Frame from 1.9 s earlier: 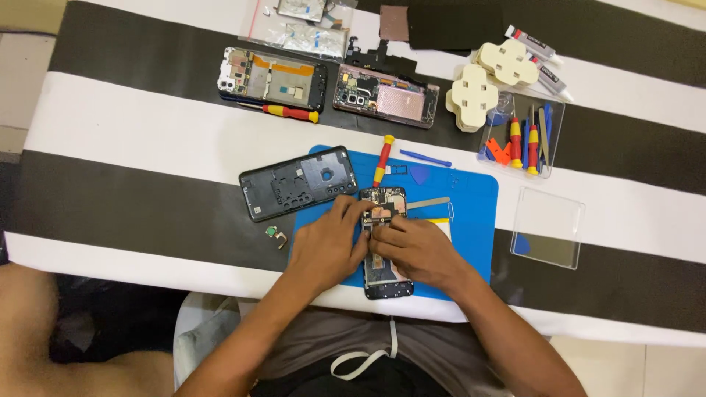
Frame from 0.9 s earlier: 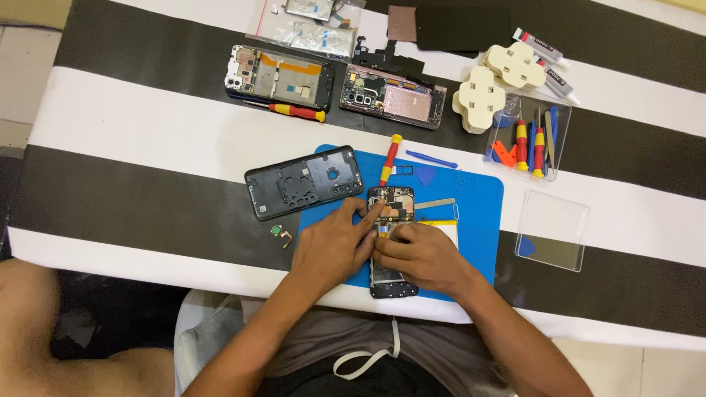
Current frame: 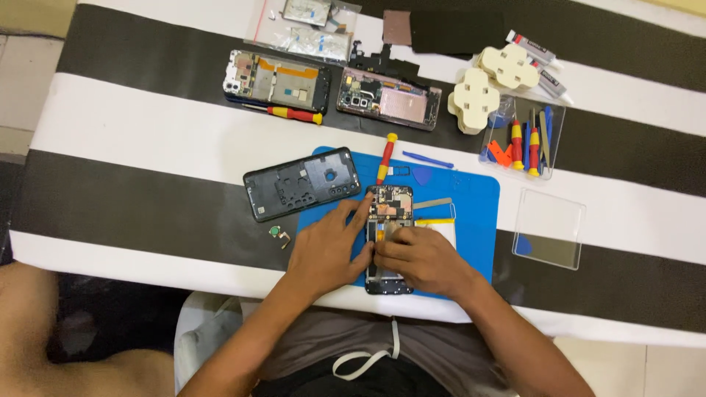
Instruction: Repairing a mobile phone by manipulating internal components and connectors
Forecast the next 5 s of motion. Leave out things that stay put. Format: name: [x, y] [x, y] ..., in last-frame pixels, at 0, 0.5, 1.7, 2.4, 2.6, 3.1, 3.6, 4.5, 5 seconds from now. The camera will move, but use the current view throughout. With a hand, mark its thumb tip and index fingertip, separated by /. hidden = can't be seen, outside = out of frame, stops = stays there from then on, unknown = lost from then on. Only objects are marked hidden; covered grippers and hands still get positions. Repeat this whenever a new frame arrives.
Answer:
left hand: [368, 245]/[376, 193] [369, 245]/[374, 191] [372, 241]/[372, 195] [371, 237]/[378, 199] [372, 235]/[377, 198] [374, 237]/[377, 194] [376, 236]/[380, 196] stops
right hand: [385, 261]/[390, 267] [392, 257]/[388, 261] [397, 251]/[388, 255] [391, 251]/[396, 269] [394, 252]/[394, 266] [401, 244]/[389, 254] [406, 249]/[399, 258] [404, 243]/[399, 256] [403, 246]/[393, 253]

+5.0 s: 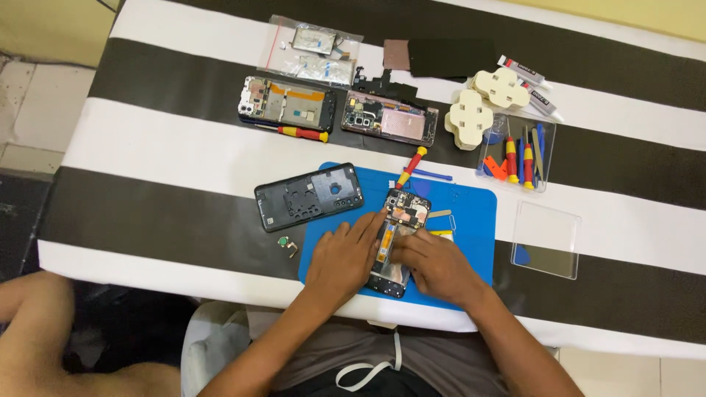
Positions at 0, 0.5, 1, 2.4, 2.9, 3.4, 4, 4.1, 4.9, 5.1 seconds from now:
clear plastic tray: [545, 239] [545, 239] [545, 239] [545, 239] [542, 240] [527, 230] [533, 232] stops
left hand: [376, 241]/[386, 210] [379, 243]/[388, 210] [377, 242]/[389, 214] [382, 243]/[389, 216] [380, 248]/[387, 227] stops
right hand: [404, 255]/[395, 262] [403, 249]/[394, 261] [406, 252]/[396, 264] [406, 267]/[407, 263] [562, 249]/[579, 247] [557, 237]/[562, 230] [481, 204]/[480, 196] [472, 199]/[472, 192] [459, 189]/[450, 178] [460, 187]/[456, 182]

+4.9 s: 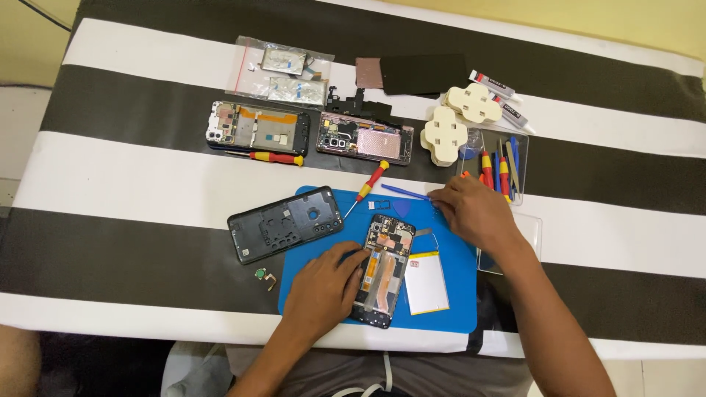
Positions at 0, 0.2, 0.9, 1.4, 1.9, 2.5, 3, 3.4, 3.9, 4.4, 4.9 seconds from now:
right hand: [437, 205]/[428, 193] [438, 203]/[434, 198] [504, 243]/[504, 244] [523, 231]/[517, 227] [488, 268]/[487, 257] [441, 216]/[436, 201] [439, 223]/[437, 213] [512, 233]/[504, 231] [530, 208]/[497, 217] [498, 173]/[483, 161] [460, 218]/[460, 209]

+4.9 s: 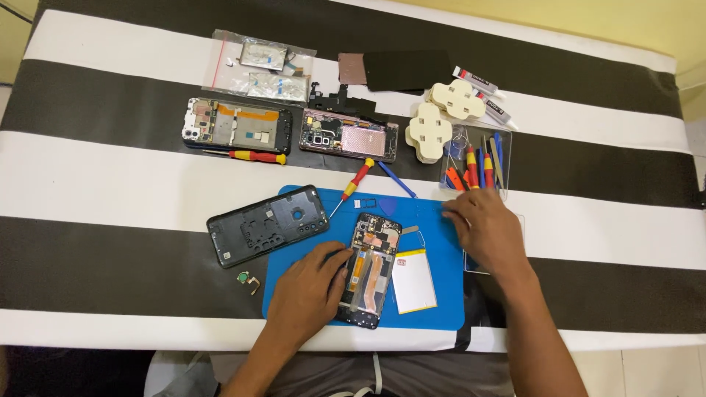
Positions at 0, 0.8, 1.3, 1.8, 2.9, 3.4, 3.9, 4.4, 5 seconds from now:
right hand: [446, 215]/[446, 206] [484, 231]/[486, 226] [431, 213]/[427, 200] [418, 215]/[416, 205] [505, 235]/[503, 232] [435, 222]/[436, 202] [437, 214]/[433, 213] [499, 226]/[495, 223] [438, 216]/[442, 217]

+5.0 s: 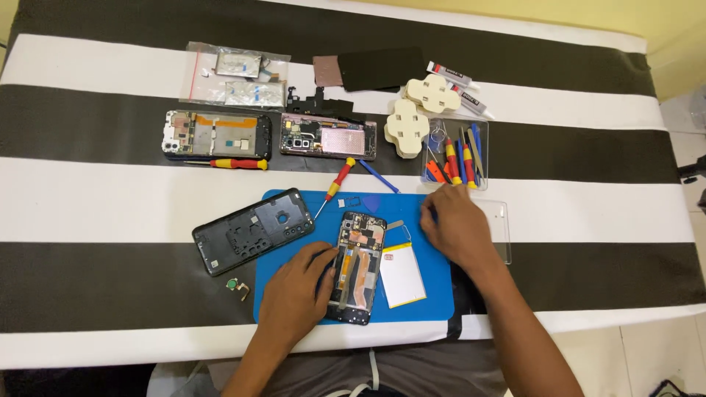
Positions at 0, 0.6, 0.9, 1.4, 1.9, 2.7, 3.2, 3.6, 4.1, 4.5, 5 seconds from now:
right hand: [422, 210]/[426, 210] [420, 207]/[424, 199] [415, 203]/[422, 202] [428, 219]/[424, 209] [438, 226]/[423, 212] [400, 193]/[401, 193] [457, 218]/[456, 213] [499, 237]/[506, 227] [434, 237]/[439, 221] [458, 233]/[464, 224] [505, 242]/[507, 230]

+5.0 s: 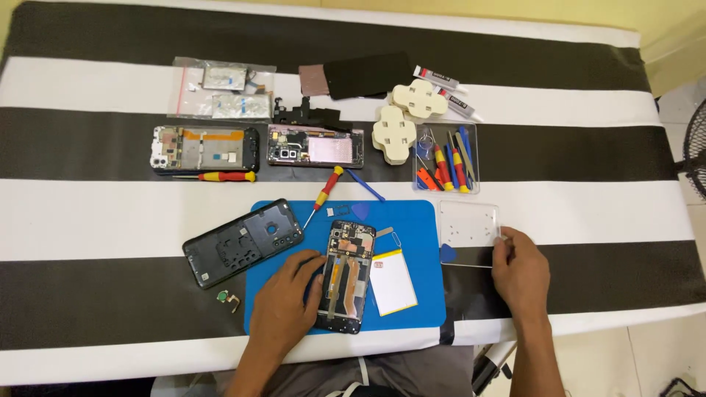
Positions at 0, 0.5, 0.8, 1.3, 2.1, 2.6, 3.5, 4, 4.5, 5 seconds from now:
clear plastic tray: [470, 234] [461, 233] [443, 231] stops
left hand: [320, 278]/[323, 258] [320, 279]/[323, 260] [308, 285]/[319, 270] [325, 296]/[328, 271] [337, 268]/[343, 245] [335, 260]/[338, 249] [336, 259]/[337, 254] [345, 312]/[334, 254] [346, 316]/[327, 251] [335, 265]/[334, 263]
right hand: [500, 243]/[503, 231] [494, 238]/[495, 227] [479, 237]/[489, 232] [366, 273]/[353, 271] [362, 272]/[360, 286] [362, 274]/[365, 290] [356, 291]/[354, 300] [345, 262]/[347, 245] [346, 253]/[344, 252] [343, 250]/[343, 257]

